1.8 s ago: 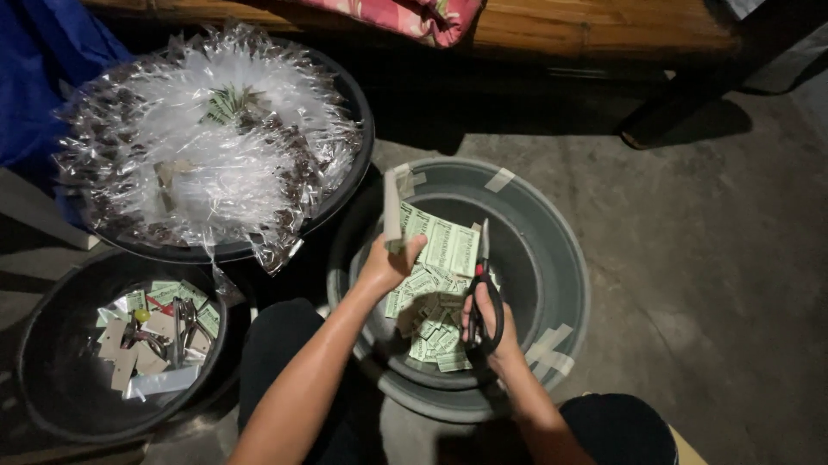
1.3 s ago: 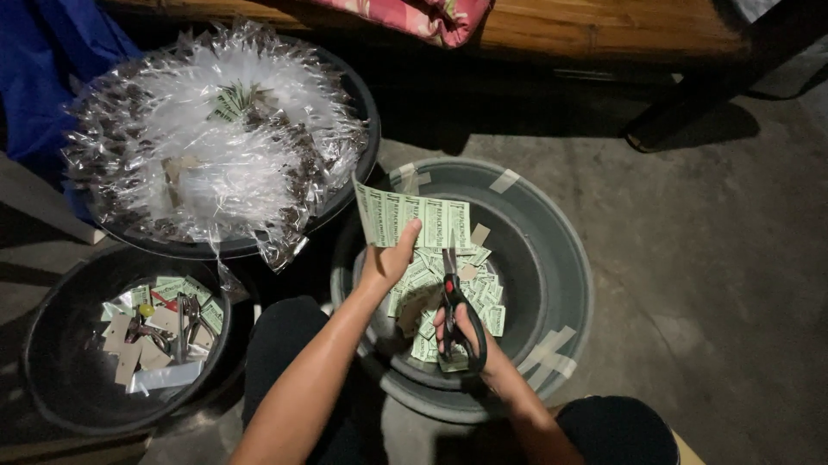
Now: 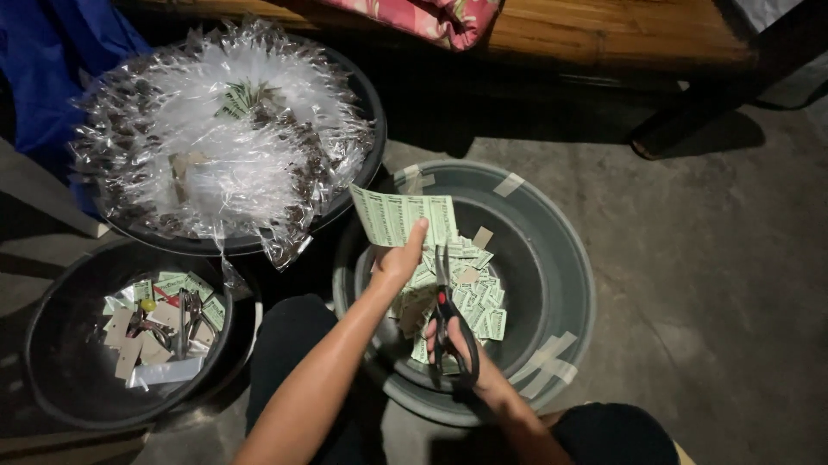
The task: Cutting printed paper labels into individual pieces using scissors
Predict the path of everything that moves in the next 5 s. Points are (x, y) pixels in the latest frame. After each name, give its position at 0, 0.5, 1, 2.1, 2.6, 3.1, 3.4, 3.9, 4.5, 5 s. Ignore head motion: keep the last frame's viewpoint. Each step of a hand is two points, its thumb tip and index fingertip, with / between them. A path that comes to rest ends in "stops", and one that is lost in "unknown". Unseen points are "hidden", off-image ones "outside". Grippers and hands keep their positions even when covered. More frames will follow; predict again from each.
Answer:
black scissors with red pivot: (445, 307) (448, 302) (455, 295) (456, 297) (464, 295) (481, 289) (456, 300) (455, 298) (471, 291) (465, 296)
green printed label strip: (402, 218) (420, 229) (430, 236) (433, 220) (444, 229) (452, 244) (420, 213) (440, 227) (461, 248) (425, 224)
left hand: (402, 214)/(418, 228) (441, 234)/(434, 216) (453, 247)/(432, 275) (415, 219)/(416, 238) (422, 225)/(417, 248) (433, 237)/(424, 235) (411, 216)/(411, 242) (429, 228)/(429, 248) (454, 254)/(451, 275) (411, 218)/(412, 207)
right hand: (454, 317)/(427, 335) (449, 311)/(431, 336) (458, 301)/(439, 325) (463, 304)/(433, 321) (471, 299)/(445, 321) (479, 288)/(460, 313) (464, 311)/(433, 325) (458, 304)/(439, 329) (473, 289)/(446, 311) (469, 306)/(444, 321)

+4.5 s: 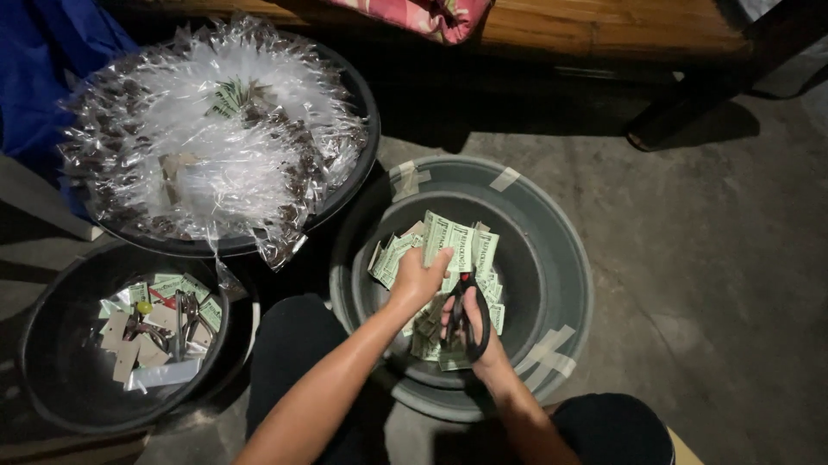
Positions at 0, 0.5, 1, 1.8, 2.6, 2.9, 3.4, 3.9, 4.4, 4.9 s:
black scissors with red pivot: (467, 287) (461, 292) (444, 302) (443, 300) (469, 285) (454, 297) (443, 297) stops
green printed label strip: (457, 244) (420, 221) (422, 219) (438, 232) (453, 242) (425, 215) (444, 232) stops
left hand: (449, 251)/(447, 271) (405, 215)/(406, 204) (407, 217)/(406, 204) (424, 226)/(427, 219) (436, 237)/(435, 246) (410, 220)/(412, 235) (430, 232)/(423, 255) stops
right hand: (469, 285)/(442, 308) (466, 302)/(440, 318) (449, 313)/(423, 327) (443, 308)/(427, 334) (466, 286)/(449, 313) (460, 309)/(433, 321) (449, 306)/(424, 324) stops

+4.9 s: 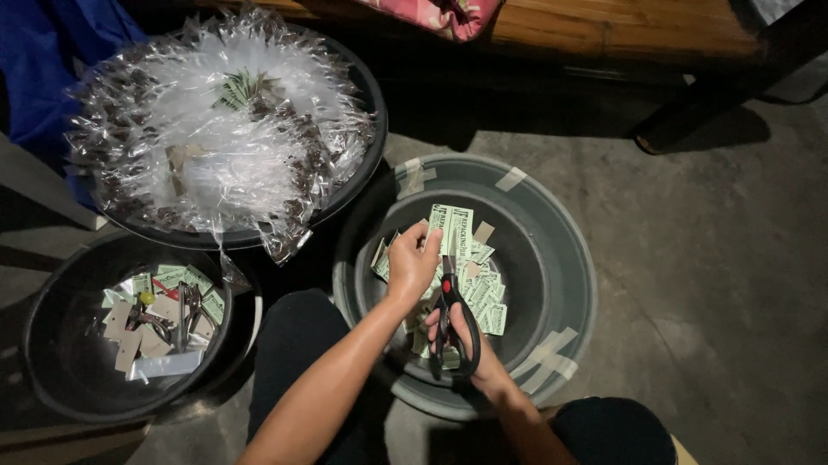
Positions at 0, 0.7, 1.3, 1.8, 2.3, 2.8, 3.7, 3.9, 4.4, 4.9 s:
black scissors with red pivot: (449, 296) (450, 296) (465, 291) (509, 290) (512, 317) (514, 340) (542, 271) (497, 294) (475, 285) (476, 283)
green printed label strip: (452, 230) (454, 232) (460, 250) (466, 276) hidden hidden hidden hidden hidden hidden
green printed label strip: hidden hidden hidden hidden hidden (446, 261) (418, 231) (385, 196) (405, 209) (418, 215)
left hand: (437, 230)/(433, 253) (441, 234)/(430, 256) (455, 251)/(443, 270) (471, 277)/(455, 273) (403, 266)/(390, 272) (440, 282)/(434, 288) (436, 245)/(414, 284) (412, 196)/(407, 243) (424, 209)/(411, 250) (427, 217)/(413, 255)
right hand: (456, 303)/(426, 321) (450, 306)/(431, 329) (466, 295)/(444, 316) (511, 295)/(483, 322) unknown

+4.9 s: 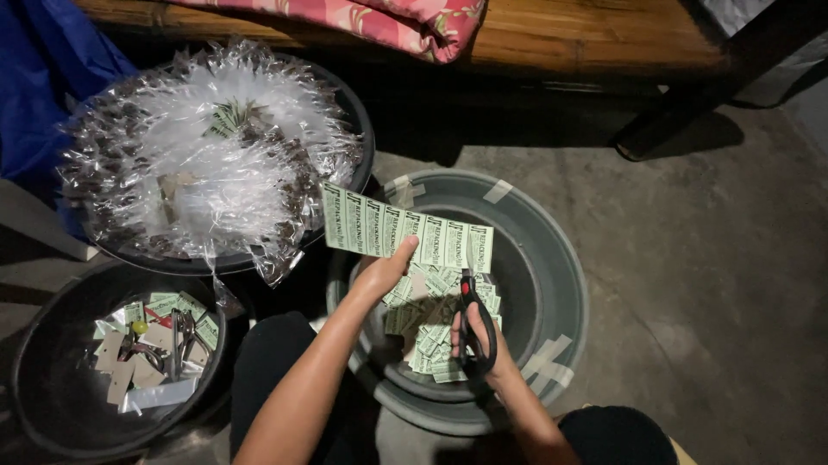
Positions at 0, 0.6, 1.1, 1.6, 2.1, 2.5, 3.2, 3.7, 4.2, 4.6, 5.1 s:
black scissors with red pivot: (468, 297) (480, 289) (454, 302) (461, 299) (471, 292) (442, 309) (443, 308) (456, 301) (471, 293) (447, 306) (449, 306)
green printed label strip: (408, 232) (407, 238) (398, 237) (414, 246) (394, 238) (396, 240) (402, 244) (415, 253) (410, 235) (408, 232) (416, 236)
left hand: (416, 234)/(405, 272) (422, 244)/(415, 286) (418, 236)/(420, 279) (430, 250)/(421, 280) (422, 243)/(423, 284) (426, 238)/(427, 281) (430, 245)/(416, 283) (450, 262)/(430, 296) (408, 234)/(397, 228) (407, 229)/(406, 276) (412, 232)/(419, 285)
right hand: (471, 304)/(452, 328) (477, 295)/(461, 321) (461, 308)/(434, 331) (463, 304)/(446, 329) (473, 300)/(453, 323) (450, 317)/(423, 338) (445, 315)/(428, 340) (459, 303)/(436, 328) (471, 300)/(455, 323) (455, 314)/(425, 332) (458, 314)/(427, 332)

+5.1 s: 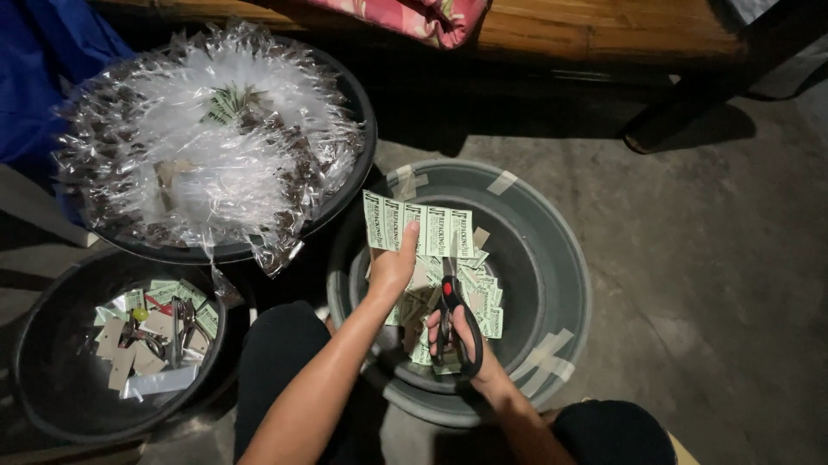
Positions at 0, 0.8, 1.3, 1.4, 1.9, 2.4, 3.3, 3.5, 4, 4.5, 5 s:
black scissors with red pivot: (450, 298) (450, 299) (472, 291) (478, 285) (438, 304) (445, 301) (469, 289) (452, 304) (450, 301) (459, 293) (443, 308)
green printed label strip: (418, 227) (422, 229) (434, 247) (428, 242) (415, 233) (428, 241) (433, 236) (414, 217) (442, 235) (451, 246) (419, 225)
left hand: (414, 223)/(420, 277) (416, 226)/(399, 224) (436, 246)/(406, 251) (431, 243)/(396, 253) (426, 231)/(428, 283) (437, 243)/(417, 231) (411, 227)/(416, 227) (393, 215)/(386, 239) (421, 230)/(418, 251) (429, 239)/(434, 236) (412, 225)/(414, 235)
right hand: (459, 306)/(428, 324) (454, 306)/(434, 330) (472, 293)/(453, 317) (480, 289)/(459, 313) (447, 311)/(418, 331) (450, 307)/(426, 328) (469, 297)/(452, 319) (460, 314)/(429, 329) (451, 310)/(433, 333) (460, 302)/(437, 321) (449, 319)/(420, 332)

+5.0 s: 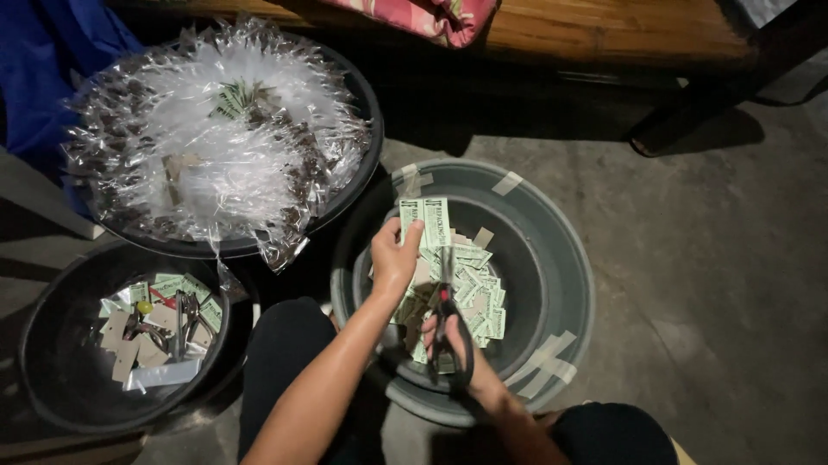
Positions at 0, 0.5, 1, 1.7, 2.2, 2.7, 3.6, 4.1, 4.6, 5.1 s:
black scissors with red pivot: (446, 305) (442, 303) (450, 298) (473, 301) (511, 324) (518, 367) (546, 284) (482, 296) stops
green printed label strip: (424, 222) (442, 237) (447, 244) (458, 277) hidden hidden hidden hidden hidden hidden
green printed label strip: hidden hidden hidden hidden hidden (416, 282) (436, 248) (396, 206) (413, 220) (424, 230)
left hand: (417, 222)/(419, 232) (436, 236)/(415, 257) (433, 235)/(421, 262) (453, 268)/(442, 292) (416, 304)/(399, 309) (426, 287)/(420, 292) (411, 237)/(403, 235) (394, 209)/(394, 250) (407, 222)/(398, 263) (416, 234)/(407, 272)
right hand: (452, 316)/(423, 329) (449, 312)/(425, 330) (452, 306)/(434, 328) (475, 306)/(457, 330) (517, 341)/(490, 346) (520, 390)/(490, 403) (508, 295)/(518, 303) (489, 307)/(463, 322) (478, 302)/(462, 327) (485, 294)/(465, 320)

